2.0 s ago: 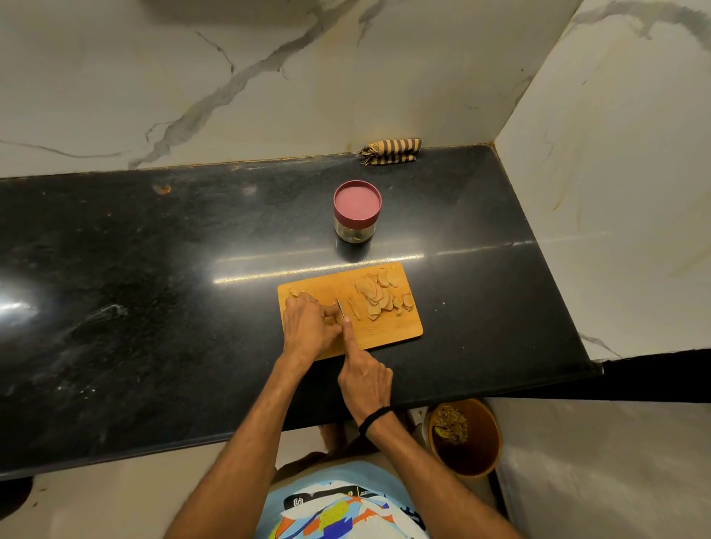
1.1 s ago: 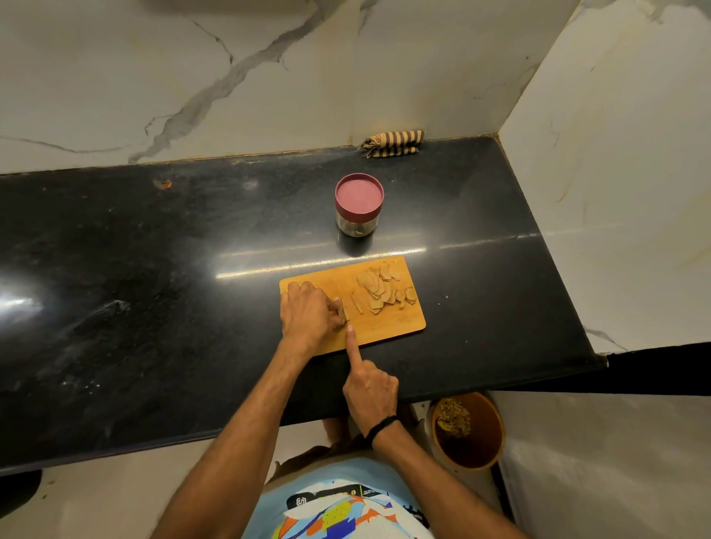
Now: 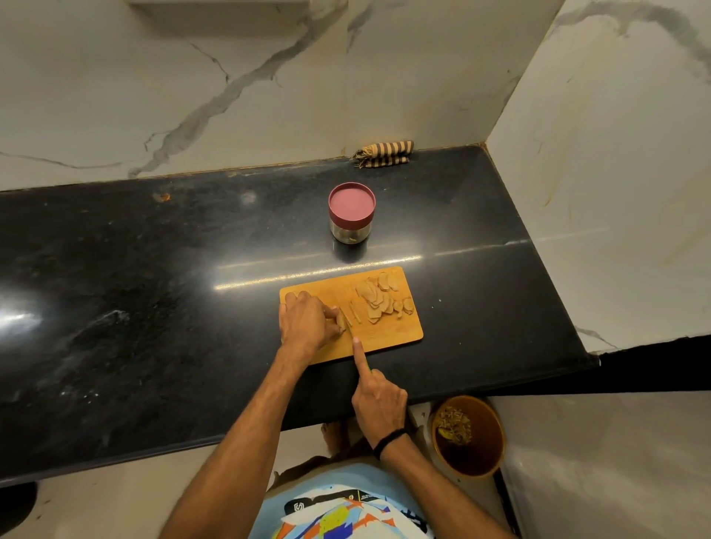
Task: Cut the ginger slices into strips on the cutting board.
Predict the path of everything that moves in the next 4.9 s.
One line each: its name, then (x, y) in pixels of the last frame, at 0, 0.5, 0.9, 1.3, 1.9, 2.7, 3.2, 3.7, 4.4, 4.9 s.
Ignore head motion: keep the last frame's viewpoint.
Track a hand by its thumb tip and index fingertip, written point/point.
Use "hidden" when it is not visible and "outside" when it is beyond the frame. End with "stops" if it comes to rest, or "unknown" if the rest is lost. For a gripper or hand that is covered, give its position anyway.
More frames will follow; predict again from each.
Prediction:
small green-handled knife: (358, 348) (358, 333) (348, 332) (345, 332) (347, 341) (353, 344) (351, 330) (352, 332) (346, 332) (344, 331)
right hand: (366, 387)/(366, 340) (363, 371)/(365, 327) (353, 368)/(357, 324) (347, 373)/(354, 327) (358, 390)/(356, 340) (363, 388)/(363, 338) (358, 373)/(361, 324) (357, 369)/(359, 325) (351, 373)/(355, 327) (348, 381)/(353, 329)

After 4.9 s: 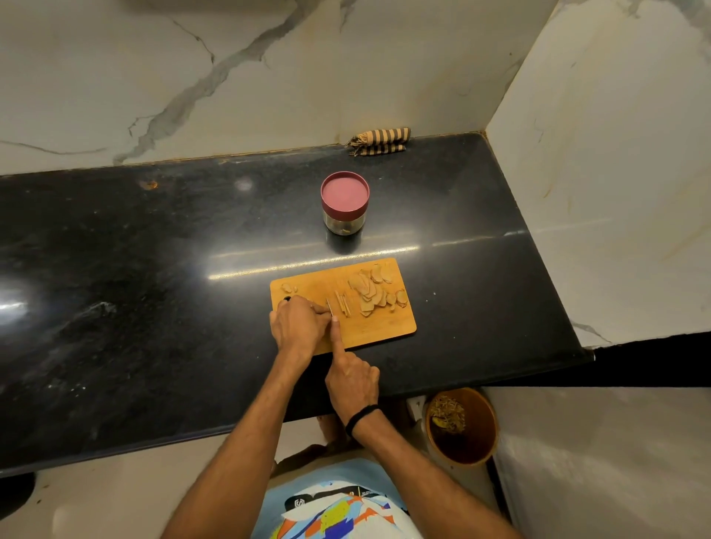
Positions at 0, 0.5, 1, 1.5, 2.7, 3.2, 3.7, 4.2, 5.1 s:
small green-handled knife: (336, 325) (339, 344) (345, 346) (352, 345) (333, 329) (367, 313) (396, 304) (369, 308) (352, 315)
thin ginger slice: (329, 312) (329, 316) (330, 314) (329, 312) (314, 316) hidden hidden hidden hidden
narrow ginger slice: hidden hidden hidden hidden (352, 282) (352, 282) (349, 283) (336, 297) (341, 302)
left hand: (327, 308)/(325, 308) (330, 308)/(323, 311) (329, 307)/(322, 307) (323, 309)/(319, 311) (287, 308)/(283, 296) (310, 288)/(301, 271) (351, 286)/(344, 280) (331, 291)/(338, 285) (341, 301)/(336, 299)
right hand: (339, 375)/(345, 323) (348, 391)/(347, 340) (356, 393)/(355, 340) (358, 386)/(359, 340) (340, 372)/(344, 322) (363, 337)/(373, 305) (390, 324)/(404, 297) (368, 328)/(377, 299) (356, 350)/(362, 306)

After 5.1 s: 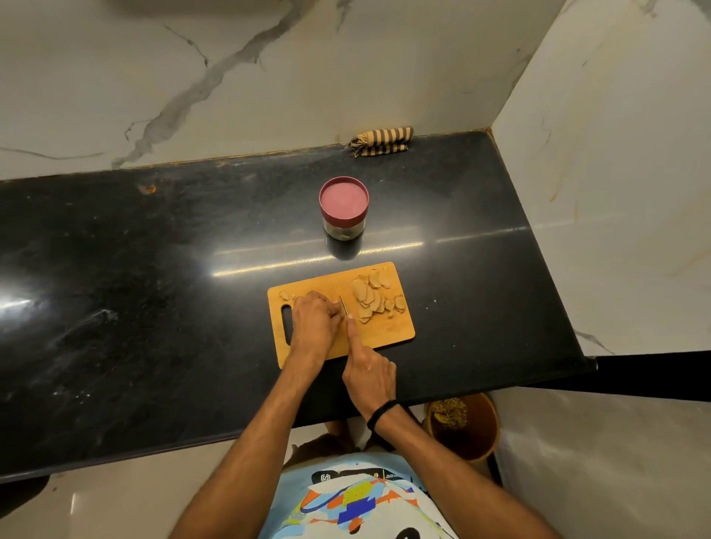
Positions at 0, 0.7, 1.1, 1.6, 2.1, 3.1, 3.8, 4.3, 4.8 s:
small green-handled knife: (351, 323) (356, 340) (356, 333) (346, 322) (357, 346) (355, 338) (355, 349) (351, 328) (356, 329)
left hand: (340, 309)/(336, 307) (339, 306)/(334, 310) (337, 304)/(332, 304) (335, 306)/(335, 306) (337, 308)/(332, 303) (331, 307)/(326, 305) (331, 306)/(326, 307) (326, 303)/(318, 297) (333, 305)/(326, 302)
right hand: (355, 359)/(361, 315) (365, 385)/(365, 337) (362, 373)/(363, 330) (351, 363)/(354, 317) (367, 385)/(367, 340) (362, 374)/(362, 333) (362, 387)/(362, 341) (357, 365)/(357, 324) (360, 365)/(362, 325)

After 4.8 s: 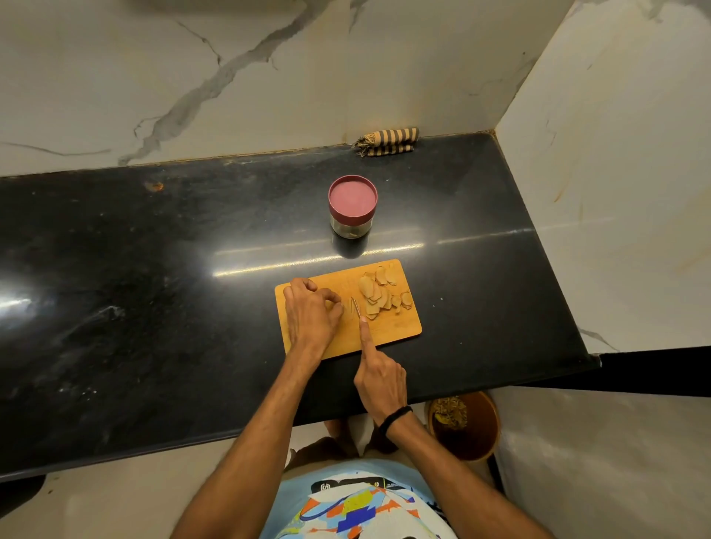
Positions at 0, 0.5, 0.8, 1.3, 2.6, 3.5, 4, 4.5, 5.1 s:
small green-handled knife: (364, 326) (367, 327) (354, 334) (359, 331) (391, 316) (370, 322) (365, 320) stops
oval ginger slice: (366, 286) (366, 286) (366, 286) (366, 286) (367, 290) (349, 300) stops
left hand: (341, 303)/(334, 299) (334, 300)/(329, 301) (327, 294)/(324, 291) (319, 288)/(320, 281) (365, 287)/(361, 281) (355, 303)/(340, 284) (351, 303)/(340, 287) (351, 300)/(340, 287) (357, 305)/(339, 289)
right hand: (368, 362)/(371, 322) (369, 364)/(373, 324) (355, 372)/(359, 330) (357, 369)/(364, 329) (384, 341)/(398, 311) (370, 341)/(376, 311) (366, 341)/(372, 310) stops

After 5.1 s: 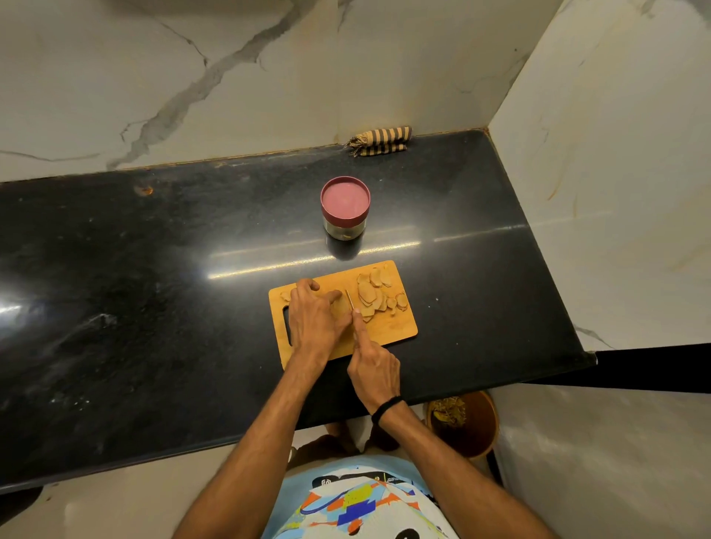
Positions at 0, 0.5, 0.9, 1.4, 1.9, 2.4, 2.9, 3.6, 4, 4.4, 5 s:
small green-handled knife: (358, 319) (353, 320) (352, 320) (348, 315) (351, 336) (358, 344) (356, 329) (344, 318) (344, 317) (351, 340) (351, 328)
left hand: (352, 308)/(334, 292) (345, 308)/(330, 292) (339, 302)/(333, 296) (337, 298)/(330, 303) (338, 301)/(328, 306) (337, 299)/(326, 302) (340, 307)/(326, 296) (334, 300)/(328, 296) (335, 301)/(326, 296) (335, 302)/(323, 302) (335, 307)/(326, 301)
right hand: (359, 347)/(363, 312) (353, 346)/(356, 313) (352, 349)/(354, 313) (349, 353)/(356, 310) (364, 380)/(361, 334) (370, 386)/(366, 340) (362, 370)/(364, 325) (345, 352)/(352, 312) (345, 355)/(351, 310) (365, 382)/(360, 337) (357, 366)/(357, 323)

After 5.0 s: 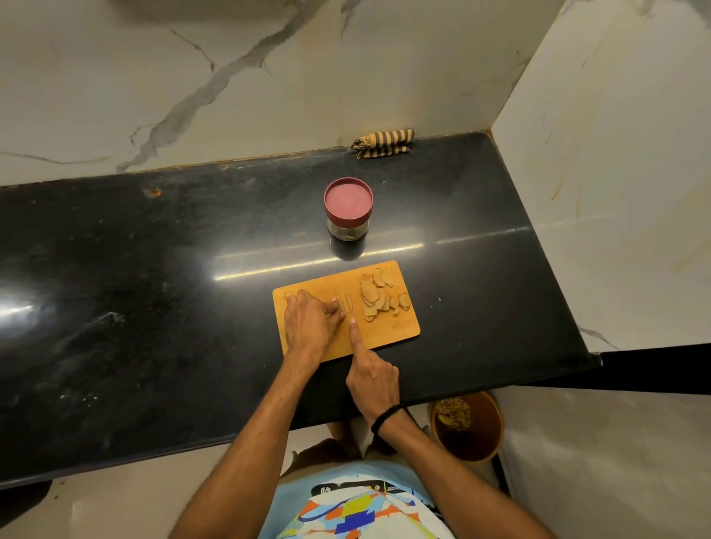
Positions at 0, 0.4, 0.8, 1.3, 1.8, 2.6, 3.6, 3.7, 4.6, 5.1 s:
right hand: (360, 365)/(360, 323) (352, 355)/(354, 314) (367, 385)/(362, 339) (368, 379)/(364, 334) (368, 380)/(362, 336) (359, 363)/(359, 322) (362, 375)/(357, 329) (360, 372)/(356, 327) (366, 376)/(365, 328) (369, 362)/(373, 320)

